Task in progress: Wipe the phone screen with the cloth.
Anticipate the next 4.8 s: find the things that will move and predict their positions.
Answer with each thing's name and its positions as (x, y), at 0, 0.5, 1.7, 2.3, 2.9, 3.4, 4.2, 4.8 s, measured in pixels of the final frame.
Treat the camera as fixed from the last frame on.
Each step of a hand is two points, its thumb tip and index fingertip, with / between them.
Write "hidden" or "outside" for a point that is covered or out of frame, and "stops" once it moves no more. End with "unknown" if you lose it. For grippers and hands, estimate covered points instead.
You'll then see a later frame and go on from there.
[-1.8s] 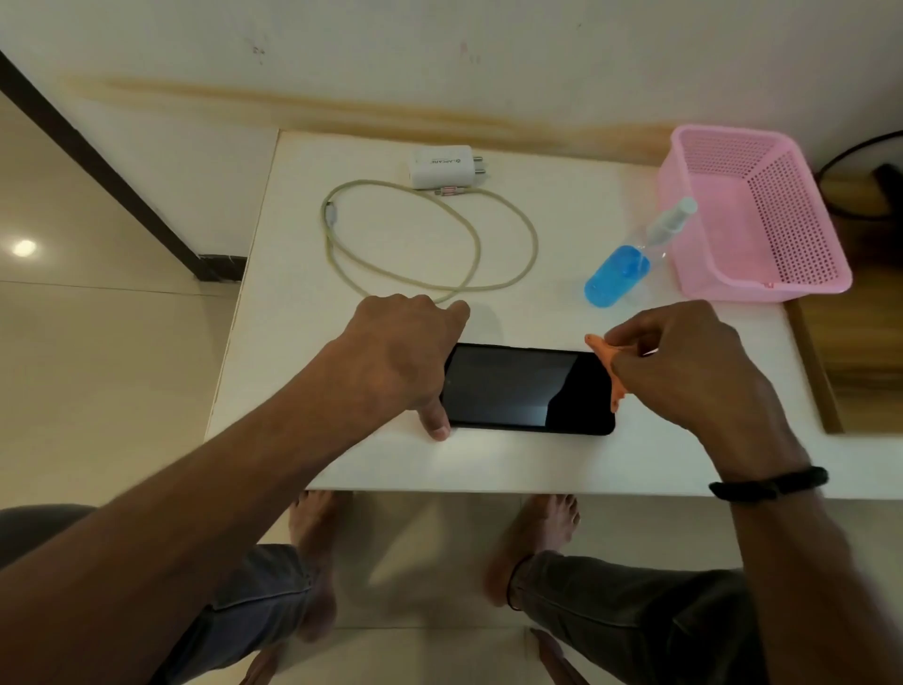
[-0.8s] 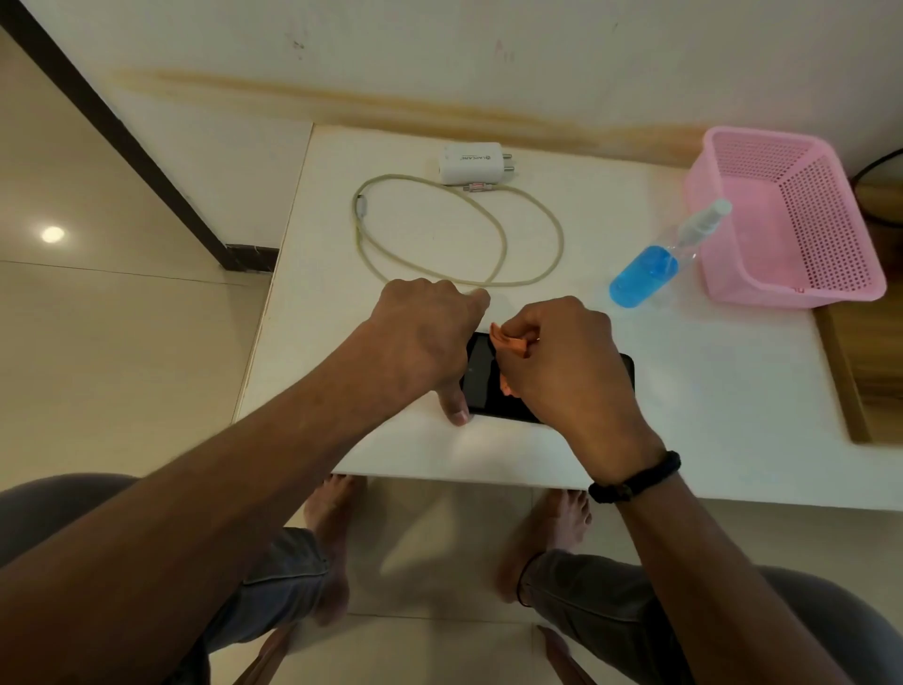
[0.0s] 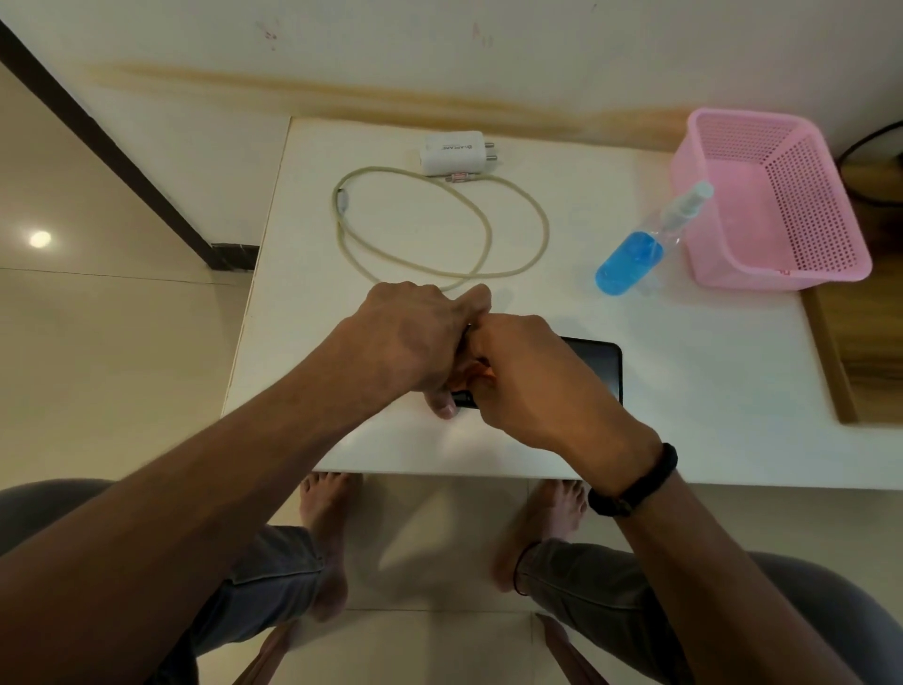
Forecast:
orange cleaning cloth: (484, 371) (486, 393) (544, 411) (605, 339) (628, 444) (558, 339) (579, 345) (465, 341)
left hand: (459, 410)/(472, 311) (459, 404)/(466, 318) (475, 417)/(464, 324) (472, 421)/(462, 326) (477, 419)/(454, 327) (478, 424)/(452, 331) (476, 423)/(450, 330) (459, 421)/(437, 324)
right hand: (466, 381)/(442, 373) (494, 393)/(477, 392) (544, 397)/(534, 377) (600, 329)/(610, 318) (612, 435)/(609, 426) (564, 329)/(559, 322) (579, 325)/(592, 323) (457, 342)/(470, 365)

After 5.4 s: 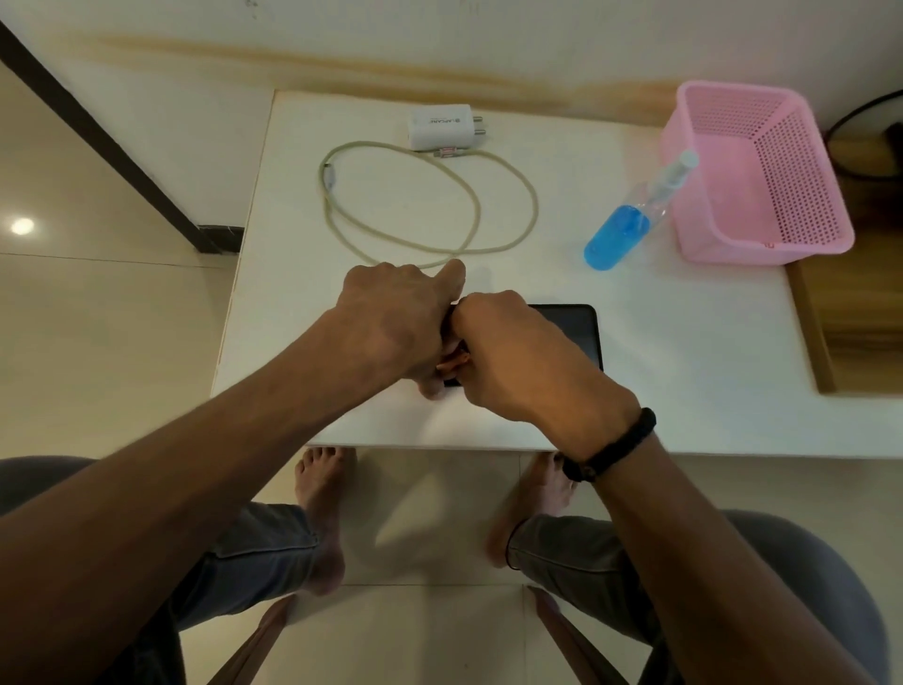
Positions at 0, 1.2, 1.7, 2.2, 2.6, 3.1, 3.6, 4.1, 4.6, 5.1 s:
orange cleaning cloth: (451, 364) (572, 297) (565, 402) (529, 305) (494, 406) (503, 315) (437, 327) (432, 348) (568, 400) (537, 282)
black smartphone: (519, 345) (503, 341) (502, 342) (502, 342) (499, 340) (489, 342) (498, 340) stops
left hand: (446, 387)/(442, 293) (425, 381)/(430, 292) (431, 383)/(422, 291) (435, 382)/(422, 294) (429, 387)/(421, 292) (435, 378)/(389, 314) (434, 380)/(389, 307) (423, 377)/(433, 283) (419, 376)/(420, 290) (499, 328)/(466, 265)
right hand: (454, 364)/(447, 354) (564, 292)/(569, 290) (554, 406)/(546, 395) (520, 295)/(525, 295) (493, 403)/(472, 392) (487, 291)/(504, 307) (434, 334)/(421, 339) (436, 355)/(425, 350) (565, 388)/(564, 360) (544, 281)/(537, 268)

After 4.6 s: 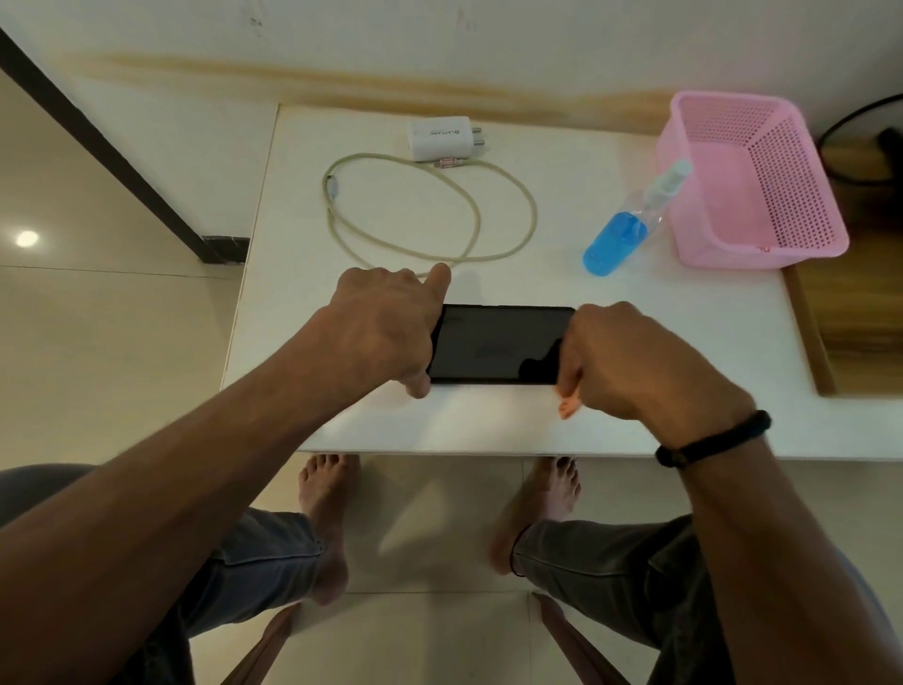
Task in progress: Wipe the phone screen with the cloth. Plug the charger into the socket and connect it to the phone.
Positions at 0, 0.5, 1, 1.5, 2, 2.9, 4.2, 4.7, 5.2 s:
orange cleaning cloth: (570, 404) (537, 289) (524, 248) (523, 243) (520, 250) (506, 256) (667, 316) (649, 328) (649, 328)
left hand: (423, 382)/(423, 297) (501, 333)/(468, 272) (516, 211)/(502, 223) (559, 207)/(533, 220) (511, 232)/(520, 230) (510, 218)/(516, 217) (652, 292)/(638, 290) (604, 261)/(591, 247) (501, 203)/(491, 182)
right hand: (567, 392)/(565, 365) (545, 287)/(538, 275) (550, 238)/(528, 234) (557, 215)/(534, 227) (556, 216)/(543, 232) (538, 236)/(545, 223) (684, 292)/(695, 291) (650, 282)/(670, 287) (495, 253)/(501, 248)

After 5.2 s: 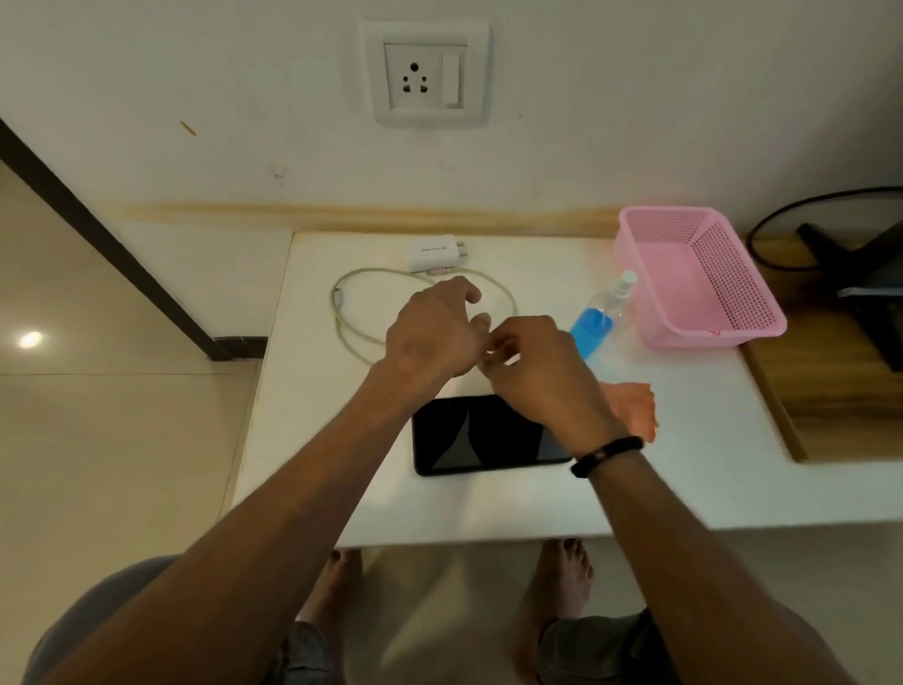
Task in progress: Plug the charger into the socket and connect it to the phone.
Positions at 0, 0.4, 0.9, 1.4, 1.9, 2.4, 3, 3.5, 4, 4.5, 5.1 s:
white charger adapter: (435, 253) (435, 253) (436, 251) (429, 263) (431, 236) (419, 140) (416, 137) (416, 124) (413, 110) stops
left hand: (484, 311)/(475, 293) (394, 274)/(391, 233) (405, 264)/(400, 242) (414, 254)/(399, 259) (424, 240)/(421, 250) (404, 151)/(395, 150) (402, 152)/(390, 139) (401, 136)/(389, 131) (397, 130)/(385, 119) (396, 126)/(387, 118) (359, 344)/(321, 325)
right hand: (482, 353)/(487, 347) (430, 292)/(443, 270) (430, 280)/(418, 260) (435, 283)/(434, 270) (439, 245)/(449, 233) (430, 172)/(442, 151) (423, 172)/(437, 150) (424, 152)/(441, 136) (425, 131)/(436, 115) (430, 124)/(443, 119) (456, 348)/(456, 329)

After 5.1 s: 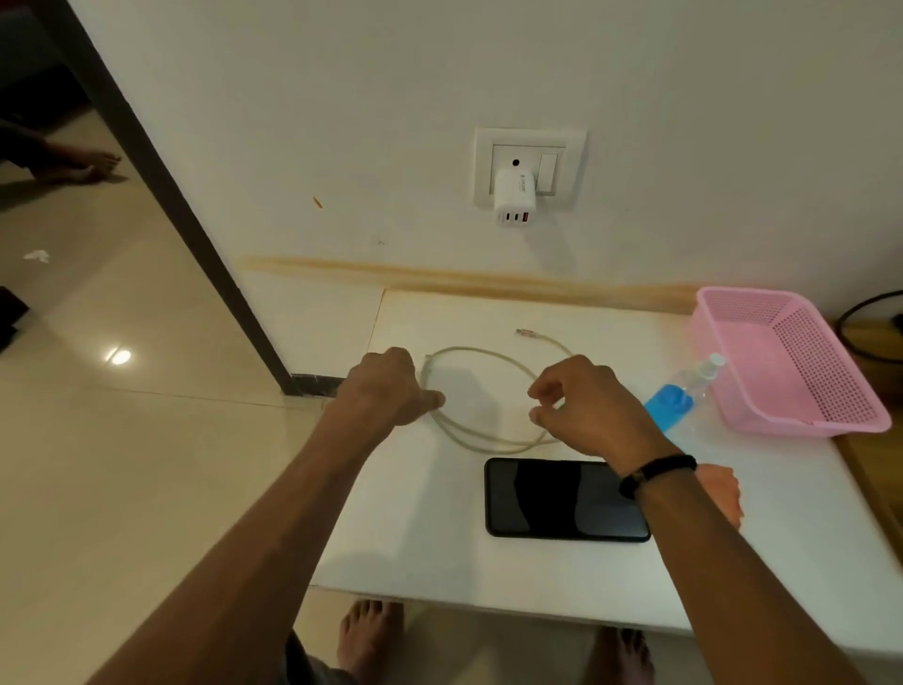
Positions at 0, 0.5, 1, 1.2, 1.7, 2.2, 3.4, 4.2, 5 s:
beige charging cable: (491, 400) (491, 388) (476, 390) (506, 385) (505, 355) (530, 355) (527, 353) (515, 353) (523, 350)
left hand: (442, 396)/(407, 375) (428, 353)/(419, 353) (438, 350)/(417, 355) (432, 371)/(413, 370) (497, 259)/(492, 254) (510, 253)/(506, 240) (515, 225)/(514, 225) (522, 236)/(526, 245) (503, 231)/(499, 240)
right hand: (535, 409)/(535, 391) (548, 369)/(550, 352) (487, 359)/(486, 349) (505, 381)/(498, 374) (492, 278)/(502, 256) (518, 264)/(517, 240) (531, 251)/(527, 236) (540, 332)/(536, 316) (564, 280)/(560, 274)

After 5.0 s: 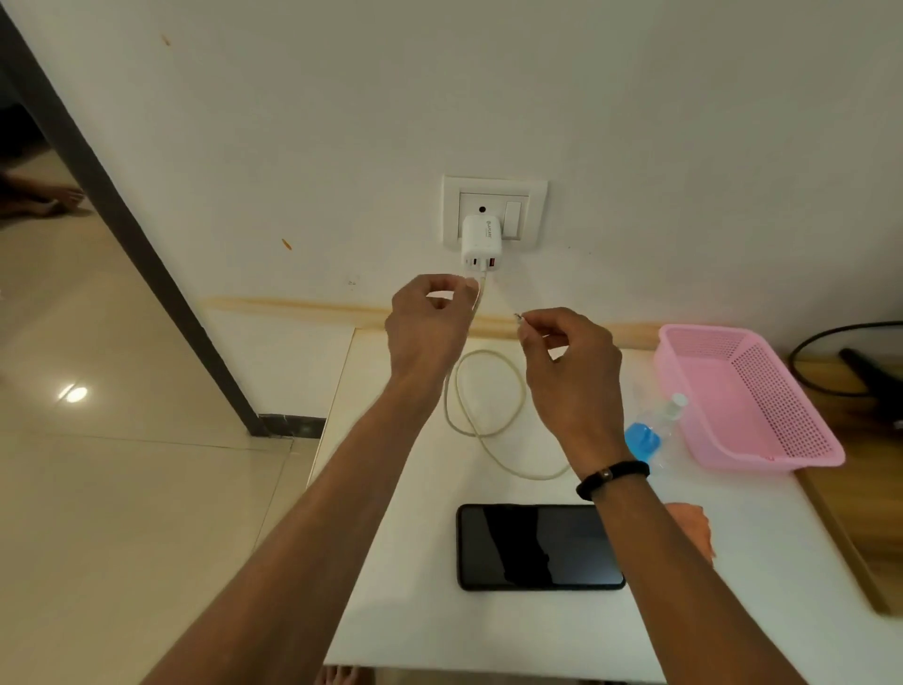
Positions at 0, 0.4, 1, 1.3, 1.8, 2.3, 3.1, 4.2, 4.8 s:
black smartphone: (540, 547) (540, 547) (524, 544) (542, 566) (634, 650) outside outside outside (615, 672)
beige charging cable: (490, 397) (496, 469) (460, 495) (464, 497) (455, 591) (467, 629) (464, 604) (469, 588) (472, 553)
left hand: (469, 276)/(466, 284) (506, 408)/(512, 401) (404, 556)/(406, 543) (407, 597)/(408, 587) outside outside outside outside outside
right hand: (529, 324)/(526, 317) (511, 421)/(515, 407) (533, 614)/(531, 518) (529, 624)/(552, 531) (631, 647)/(603, 624) outside outside outside/(584, 673) (592, 665)/(576, 643)

